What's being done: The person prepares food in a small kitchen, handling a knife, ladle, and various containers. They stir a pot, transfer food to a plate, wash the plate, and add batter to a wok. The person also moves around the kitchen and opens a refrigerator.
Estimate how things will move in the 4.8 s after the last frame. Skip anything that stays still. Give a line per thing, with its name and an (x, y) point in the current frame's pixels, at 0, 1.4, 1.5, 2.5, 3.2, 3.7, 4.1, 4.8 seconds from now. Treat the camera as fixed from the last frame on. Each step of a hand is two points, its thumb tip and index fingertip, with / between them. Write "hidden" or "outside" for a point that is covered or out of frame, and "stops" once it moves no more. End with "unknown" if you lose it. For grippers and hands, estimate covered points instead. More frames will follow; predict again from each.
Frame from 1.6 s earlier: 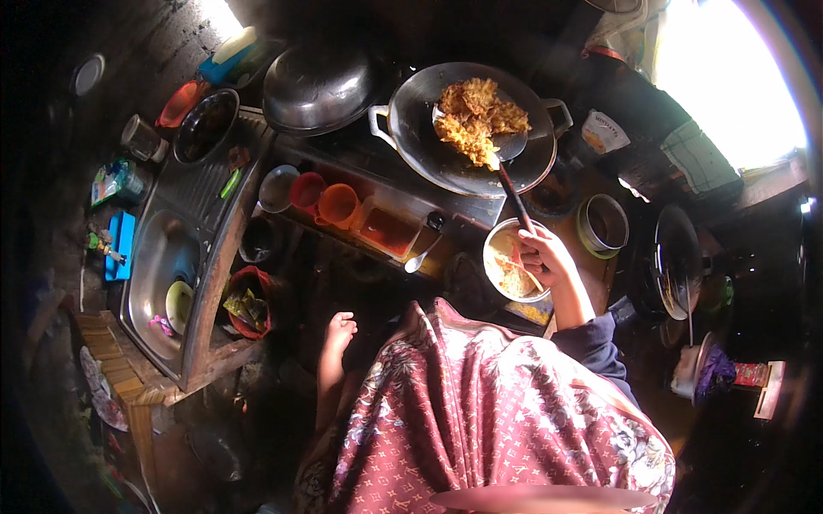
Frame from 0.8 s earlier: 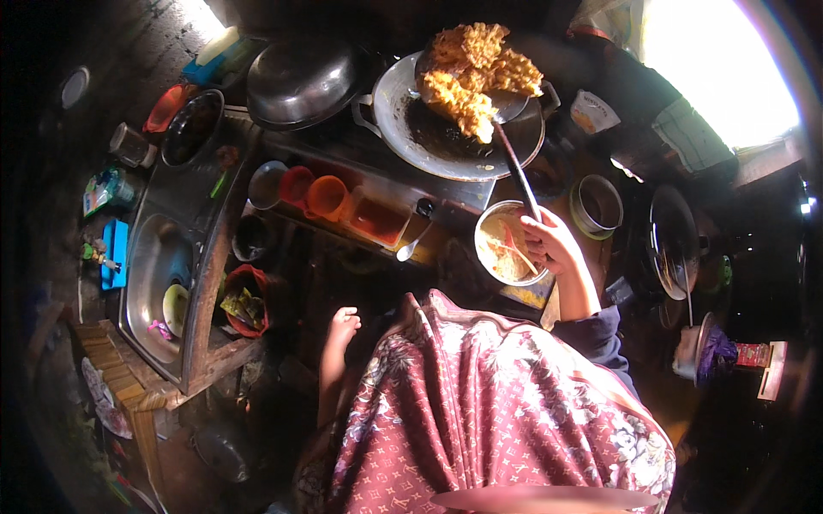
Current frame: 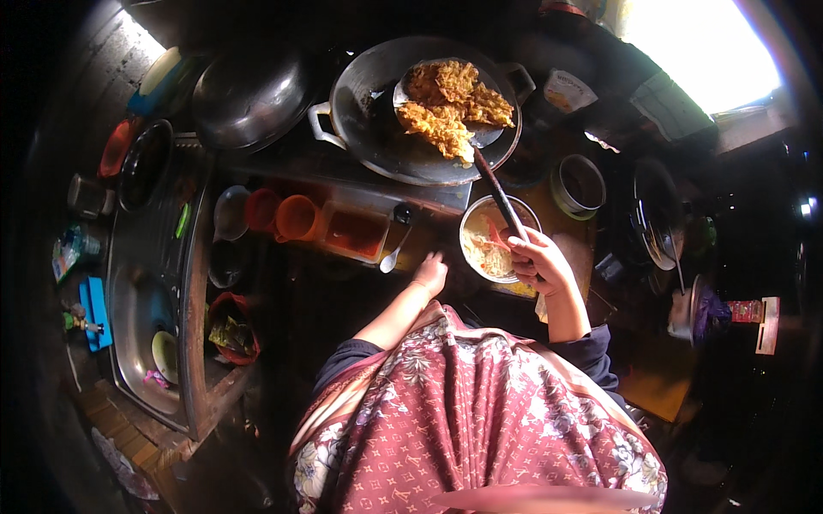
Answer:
long-handled metal skimmer with fritters: (471, 143) (438, 155) (448, 152) (580, 205) stops
orange plastic spoon: (495, 236) (495, 236) (495, 236) (495, 236) (486, 218) (495, 212) (481, 255) (491, 233)
round metal batter bowl: (498, 238) (498, 238) (498, 238) (498, 238) (477, 241) (477, 240) stops
left hand: (443, 268)/(444, 260) (423, 262)/(427, 255) (420, 262)/(424, 255) (404, 289)/(402, 278) (444, 265)/(421, 244) (452, 262)/(429, 242) stops
right hand: (513, 240)/(508, 236) (497, 243)/(499, 241) (513, 245)/(506, 241) (592, 267)/(590, 267) (494, 226)/(494, 221) (505, 219)/(509, 221) (488, 253)/(492, 254) (499, 232)/(500, 235)

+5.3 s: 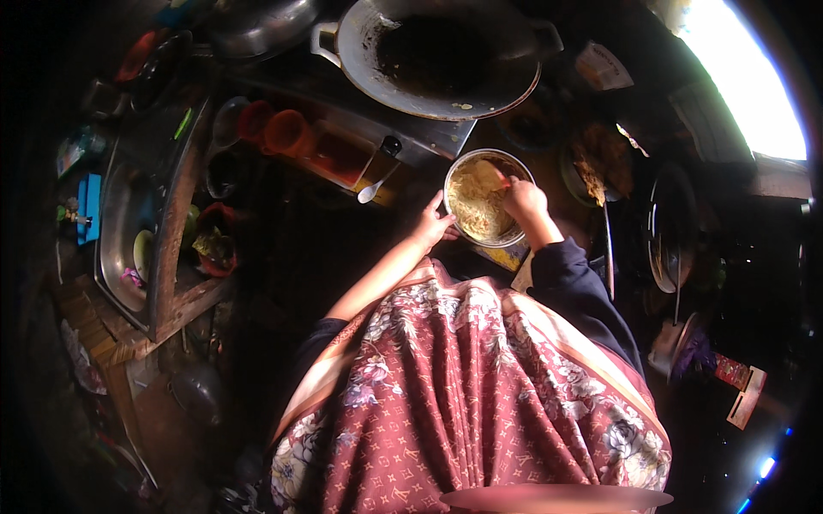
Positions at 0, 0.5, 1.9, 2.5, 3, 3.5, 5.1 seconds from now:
orange plastic spoon: (498, 179) (497, 196) (472, 86) (437, 74) (428, 69) (461, 77) (508, 198)
left hand: (456, 216)/(439, 190) (452, 214)/(438, 186) (338, 265)/(333, 255) (326, 295)/(321, 288) (325, 292)/(319, 286) (327, 280)/(321, 272) (450, 221)/(431, 191)
right hand: (507, 193)/(509, 189) (510, 209)/(507, 207) (498, 92)/(495, 89) (461, 83)/(463, 76) (454, 84)/(456, 76) (494, 92)/(488, 93) (522, 210)/(518, 206)

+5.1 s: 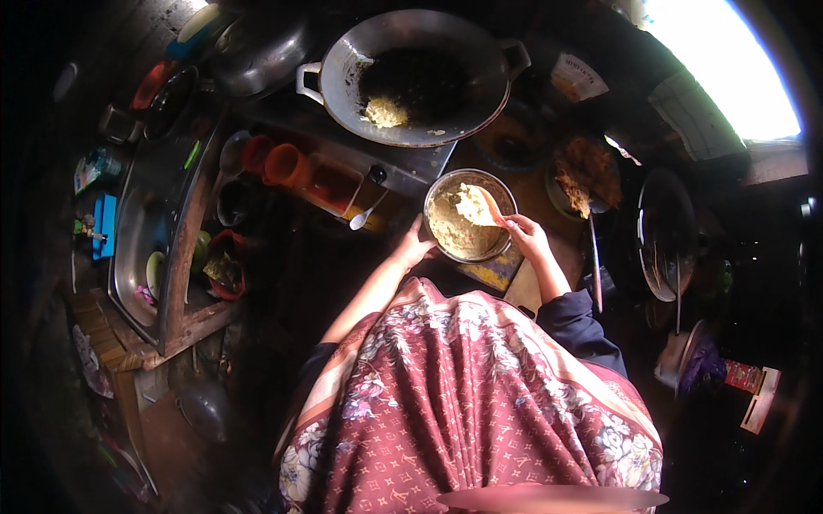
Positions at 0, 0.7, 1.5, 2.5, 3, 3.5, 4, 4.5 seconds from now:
orange plastic spoon: (491, 213) (511, 227) (499, 147) (388, 73) (401, 56) (495, 202) (466, 220) (501, 220)
left hand: (439, 240)/(421, 212) (361, 254)/(359, 244) (330, 275)/(330, 269) (299, 296)/(303, 293) (304, 288)/(306, 281) (422, 246)/(419, 229) (448, 238)/(434, 209) (439, 236)/(426, 210)
right hand: (507, 224)/(504, 221) (525, 241)/(519, 243) (528, 159)/(519, 165) (398, 93)/(400, 77) (419, 73)/(414, 70) (516, 217)/(512, 201) (479, 231)/(479, 230) (516, 232)/(507, 229)

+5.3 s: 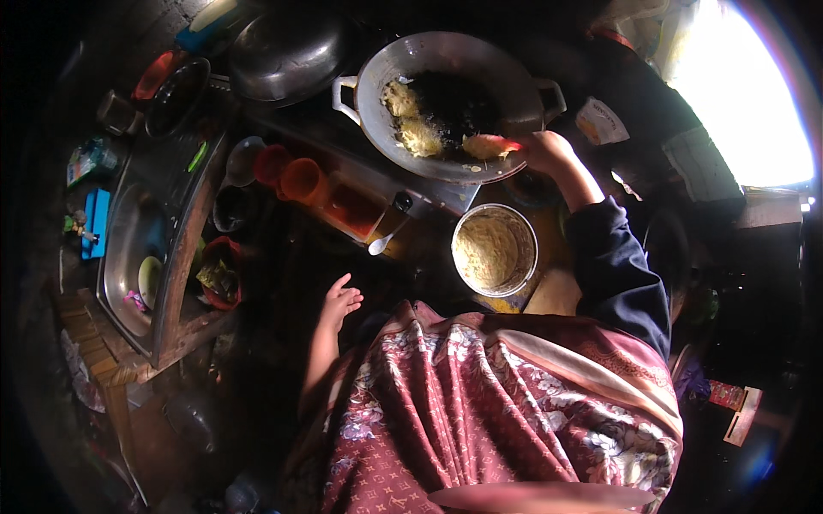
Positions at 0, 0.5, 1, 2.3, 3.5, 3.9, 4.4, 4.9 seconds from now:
orange plastic spoon: (502, 146) (495, 154) (531, 196) (481, 243) (558, 169) (522, 111) (510, 114) (509, 112)
left hand: (355, 289)/(349, 275) (333, 299)/(329, 288) (403, 271)/(407, 258) (464, 267)/(451, 239) (380, 280)/(375, 263) (333, 302)/(329, 291) (325, 302)/(321, 293) (327, 304)/(323, 295)
right hand: (523, 152)/(517, 143) (525, 167)/(513, 156) (554, 220)/(547, 203) (494, 252)/(494, 248) (585, 177)/(576, 183) (526, 126)/(536, 119) (528, 124)/(533, 120) (520, 123)/(526, 116)

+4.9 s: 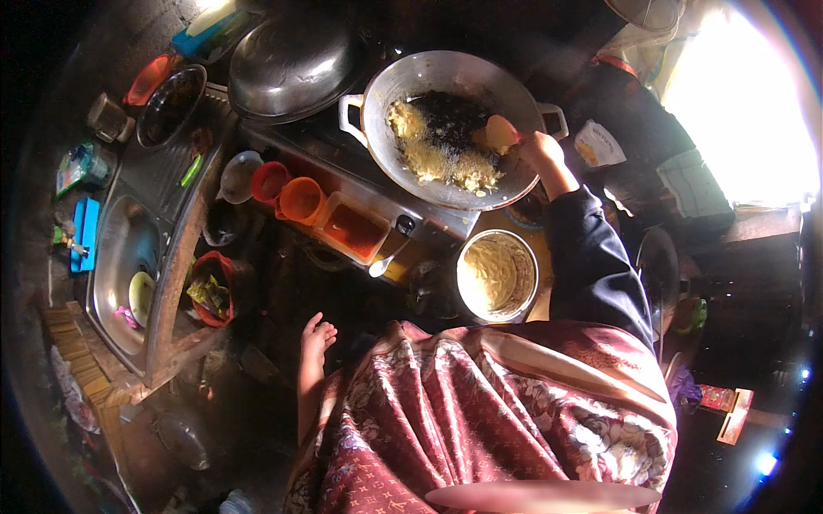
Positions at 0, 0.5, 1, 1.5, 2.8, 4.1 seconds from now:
orange plastic spoon: (508, 135) (559, 191) (474, 258) (509, 266) (499, 85) (541, 116)
left hand: (326, 323)/(320, 314) (400, 305)/(402, 289) (460, 286)/(446, 256) (457, 285)/(446, 257) (306, 337)/(302, 330) (314, 338)/(310, 332)
right hand: (519, 146)/(524, 139) (578, 214)/(570, 206) (488, 269)/(483, 261) (522, 279)/(512, 274) (508, 92)/(514, 90) (560, 125)/(556, 125)

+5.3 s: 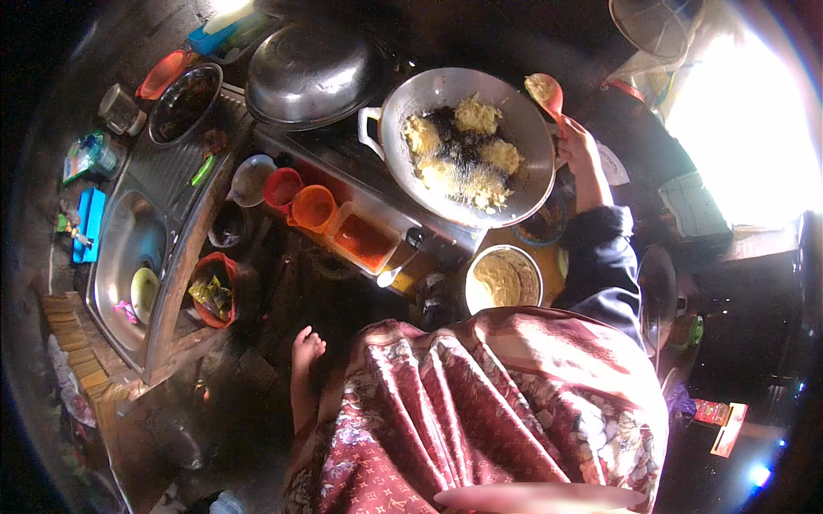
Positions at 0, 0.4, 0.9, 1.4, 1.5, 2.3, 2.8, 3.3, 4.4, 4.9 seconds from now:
orange plastic spoon: (549, 100) (565, 237) (524, 291) (509, 287) (514, 278) (506, 282) (501, 291) (504, 280) stops
left hand: (315, 334)/(311, 326) (352, 307)/(349, 298) (437, 307)/(436, 297) (457, 298)/(443, 270) (460, 299)/(447, 272) (461, 297)/(453, 269) (456, 297)/(446, 270) (353, 331)/(342, 323) (342, 407)/(341, 404) (415, 467)/(411, 465)
right hand: (565, 120)/(557, 117) (589, 265)/(581, 250) (536, 319)/(537, 303) (522, 313)/(521, 295) (519, 300)/(518, 284) (514, 300)/(514, 282) (516, 314)/(515, 301) (592, 333)/(598, 324) (569, 313)/(565, 319) (485, 342)/(483, 346)

